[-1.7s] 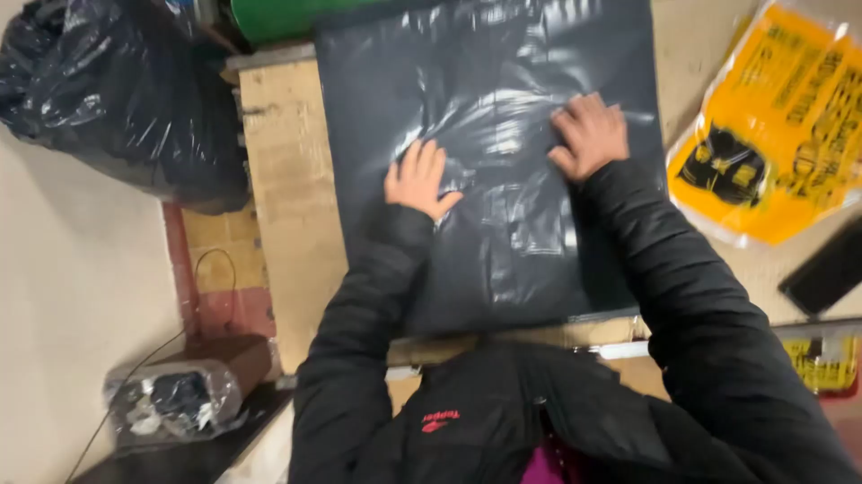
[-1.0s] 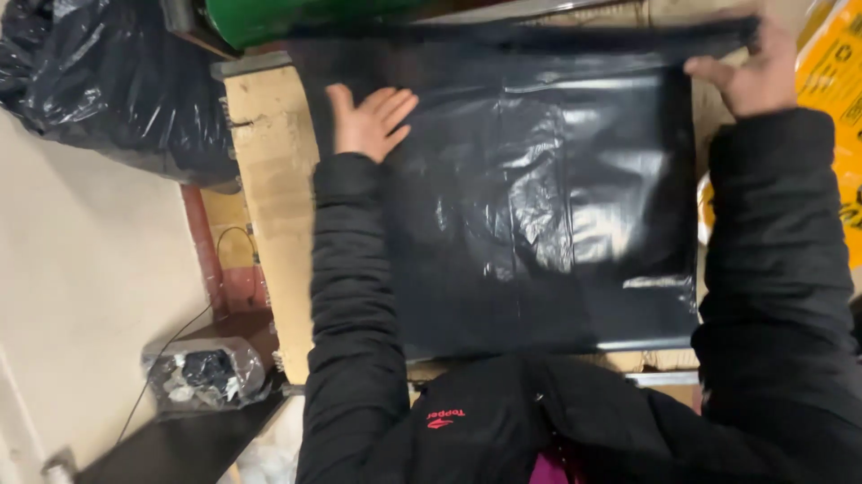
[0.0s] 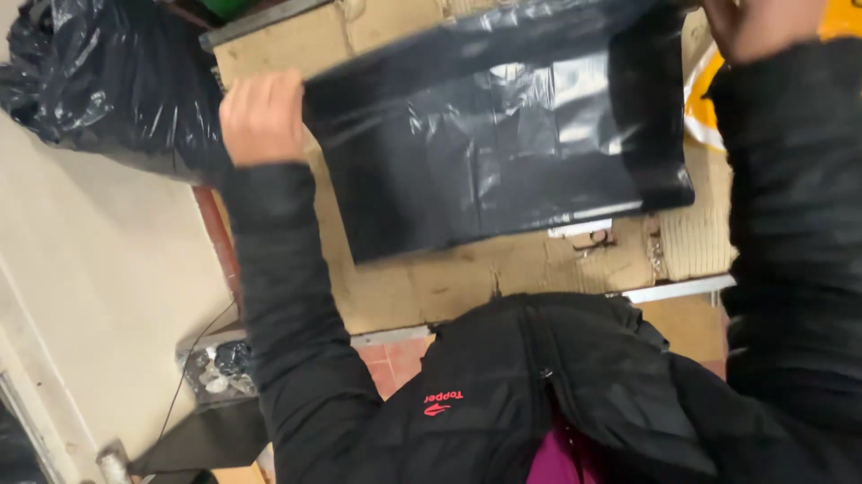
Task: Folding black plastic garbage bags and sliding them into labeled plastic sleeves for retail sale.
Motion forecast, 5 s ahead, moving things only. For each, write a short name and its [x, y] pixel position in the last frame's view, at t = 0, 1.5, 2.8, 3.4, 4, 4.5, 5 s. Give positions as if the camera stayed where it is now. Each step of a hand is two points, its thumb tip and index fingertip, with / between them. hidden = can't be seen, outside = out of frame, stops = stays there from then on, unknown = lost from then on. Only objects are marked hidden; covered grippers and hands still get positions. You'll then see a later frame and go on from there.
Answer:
black garbage bags: [505, 134] [527, 148] [597, 190] [581, 195] [738, 124] [582, 200] [584, 190]
yellow labeled plastic sleeve: [703, 97] [703, 97] [703, 97] outside [492, 66] [469, 54] [481, 58]
left hand: [304, 94]/[299, 83] [436, 260]/[432, 254] [678, 96]/[682, 85] [719, 53]/[718, 50] [458, 144]/[456, 144] [484, 117]/[474, 104] [473, 114]/[475, 110]
right hand: [730, 30]/[729, 16] [480, 258]/[465, 216] [632, 195]/[632, 169] [622, 216]/[615, 205] [750, 185]/[762, 159] [649, 216]/[641, 196] [649, 206]/[641, 184]

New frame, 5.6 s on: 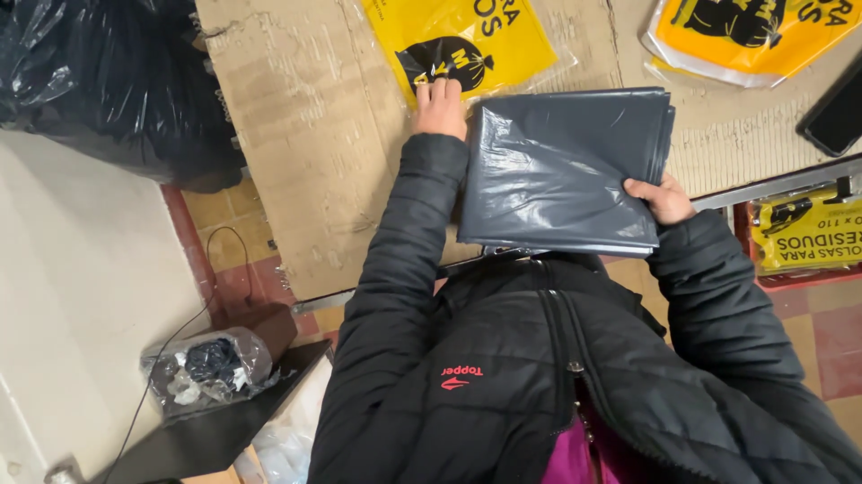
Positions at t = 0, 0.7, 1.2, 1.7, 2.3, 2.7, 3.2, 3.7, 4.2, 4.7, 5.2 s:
black garbage bags: [566, 171] [479, 159] [486, 170] [519, 191] [826, 390] hidden hidden hidden hidden hidden hidden
yellow labeled plastic sleeve: [458, 38] [401, 23] [424, 29] [514, 165] [807, 363] outside outside stops
black garbage bags: hidden hidden hidden hidden hidden hidden outside [535, 112] [557, 237] [545, 86] [521, 105]
left hand: [457, 104]/[454, 92] [385, 131]/[380, 114] [397, 166]/[396, 132] [509, 267]/[524, 266] [599, 83]/[607, 81] outside outside [512, 229]/[503, 197] [366, 193]/[374, 180] [397, 186]/[367, 191] [393, 244]/[382, 245]
right hand: [629, 182]/[620, 166] [551, 206]/[547, 218] [539, 86]/[547, 89] [575, 266]/[601, 229] outside outside [705, 244]/[700, 237] [704, 145]/[763, 94] [751, 256]/[751, 252] [720, 131]/[731, 129] [713, 195]/[722, 199]

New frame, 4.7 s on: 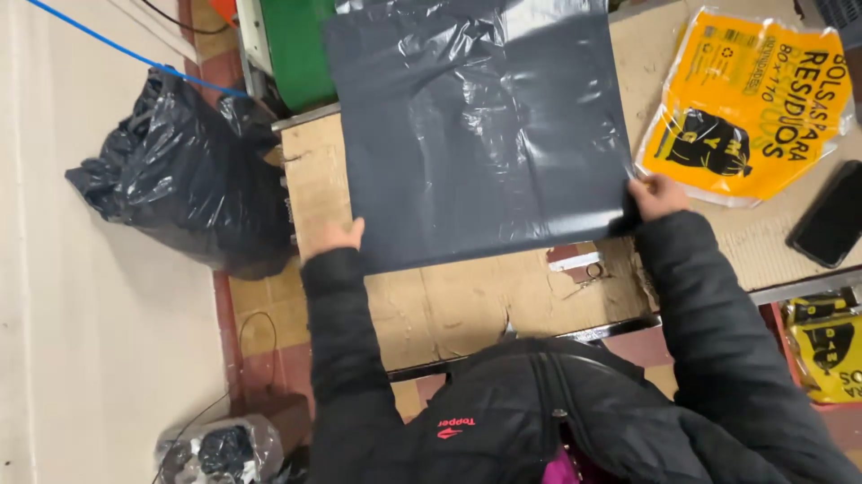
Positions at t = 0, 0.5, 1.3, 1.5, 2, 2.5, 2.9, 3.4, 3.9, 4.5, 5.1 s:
black garbage bags: [482, 134] [466, 150] [458, 161] [458, 159] [459, 183] [460, 140] [467, 158] [481, 155] [496, 204] [513, 175] [537, 191]
left hand: [362, 215]/[337, 220] [357, 273]/[347, 274] [393, 114]/[387, 97] [335, 118]/[349, 110] [327, 146]/[304, 127] [315, 115]/[318, 103] [376, 239]/[377, 224] [421, 216]/[399, 176] [464, 221]/[460, 234] [461, 158]/[442, 158] [576, 98]/[571, 95]
right hand: [630, 176]/[642, 178] [633, 228]/[643, 234] [545, 36]/[551, 33] [557, 45]/[562, 31] [600, 85]/[583, 84] unknown

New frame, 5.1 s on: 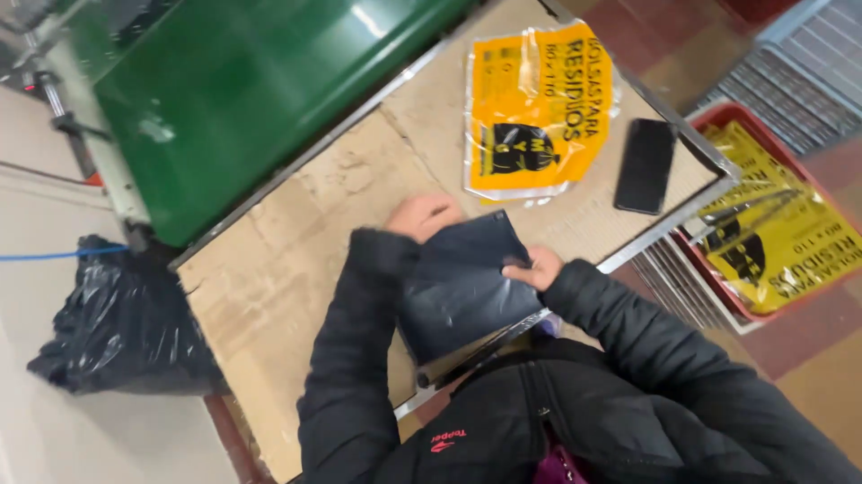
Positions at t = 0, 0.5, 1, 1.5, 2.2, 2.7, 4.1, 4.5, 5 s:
black garbage bags: [469, 289] [496, 302] [516, 241] [498, 291] [476, 266] [438, 299] [635, 413] [861, 391] hidden
yellow labeled plastic sleeve: [539, 110] [543, 107] [391, 191] [338, 226] [332, 220] [353, 212] [598, 377] outside [851, 284]
left hand: [460, 221]/[456, 216] [511, 168]/[509, 166] [378, 251]/[378, 251] [374, 263]/[368, 262] [372, 285]/[358, 272] [359, 299]/[345, 279] [586, 425]/[609, 424] [540, 308]/[547, 303] [492, 304]/[496, 299]
right hand: [505, 274]/[499, 260] [537, 302]/[531, 286] [555, 265]/[553, 249] [546, 288]/[538, 276] [522, 263]/[514, 251] [480, 267]/[494, 275] [666, 421]/[656, 386] outside [807, 295]/[817, 273]

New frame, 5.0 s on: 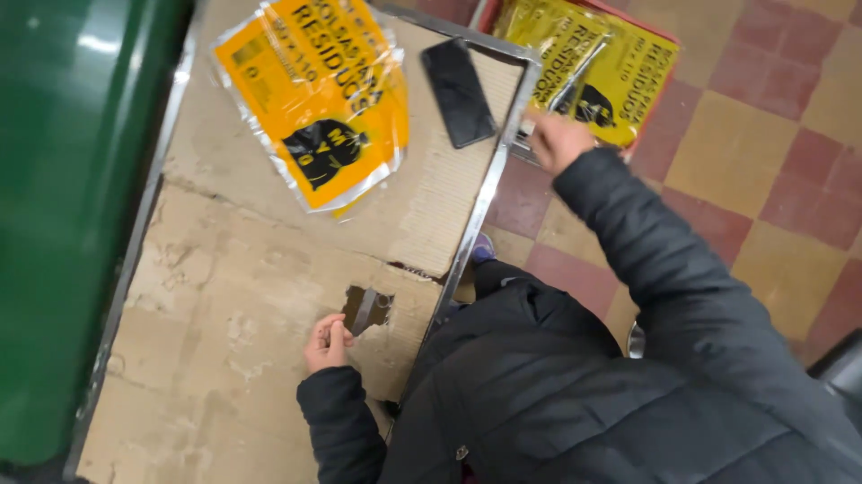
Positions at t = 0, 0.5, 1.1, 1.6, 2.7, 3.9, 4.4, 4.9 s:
black garbage bags: hidden hidden hidden hidden [171, 354] outside [258, 335] [255, 327]
left hand: [338, 323]/[340, 316] [321, 342]/[321, 343] [198, 345]/[210, 340] [167, 331]/[184, 325] [246, 390]/[241, 367] outside [188, 456]/[157, 468] [336, 480]/outside
right hand: [534, 139]/[525, 118] [358, 263]/[354, 260] [345, 207]/[367, 213] [358, 241]/[387, 239] [339, 158]/[334, 189] [472, 272]/[450, 280] [299, 174]/[306, 176] [400, 210]/[408, 198]

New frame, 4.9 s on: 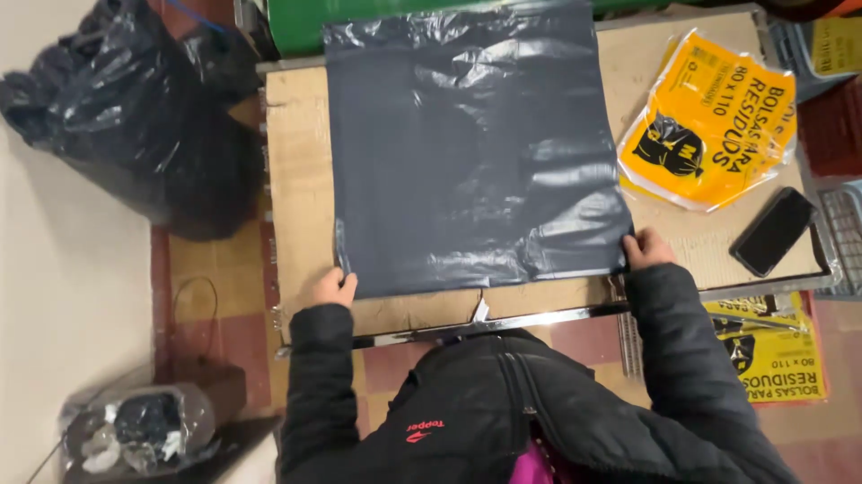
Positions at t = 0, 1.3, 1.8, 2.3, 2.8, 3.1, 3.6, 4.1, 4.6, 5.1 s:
black garbage bags: [474, 151] [451, 189] [462, 175] [472, 145] [490, 142] [501, 168] [535, 206] [560, 176] [567, 220] [564, 228]
yellow labeled plastic sleeve: [707, 121] [707, 121] [707, 121] [707, 121] [707, 121] [707, 121] [707, 121] [707, 121] [707, 121] [690, 125]
left hand: [353, 274]/[343, 282] [277, 120]/[305, 130] [333, 95]/[328, 87] [344, 196]/[351, 187] [461, 206]/[448, 159] [414, 245]/[412, 235] [478, 195]/[473, 202] [530, 142]/[515, 126] [624, 137]/[637, 133] [639, 120]/[637, 118]
right hand: [623, 238]/[634, 241] [574, 112]/[561, 100] [551, 76]/[550, 66] [592, 173]/[582, 161] [498, 182]/[503, 146] [491, 238]/[490, 198] [544, 255]/[530, 260] [603, 185]/[624, 171] [592, 237]/[589, 224] [595, 250]/[590, 233]

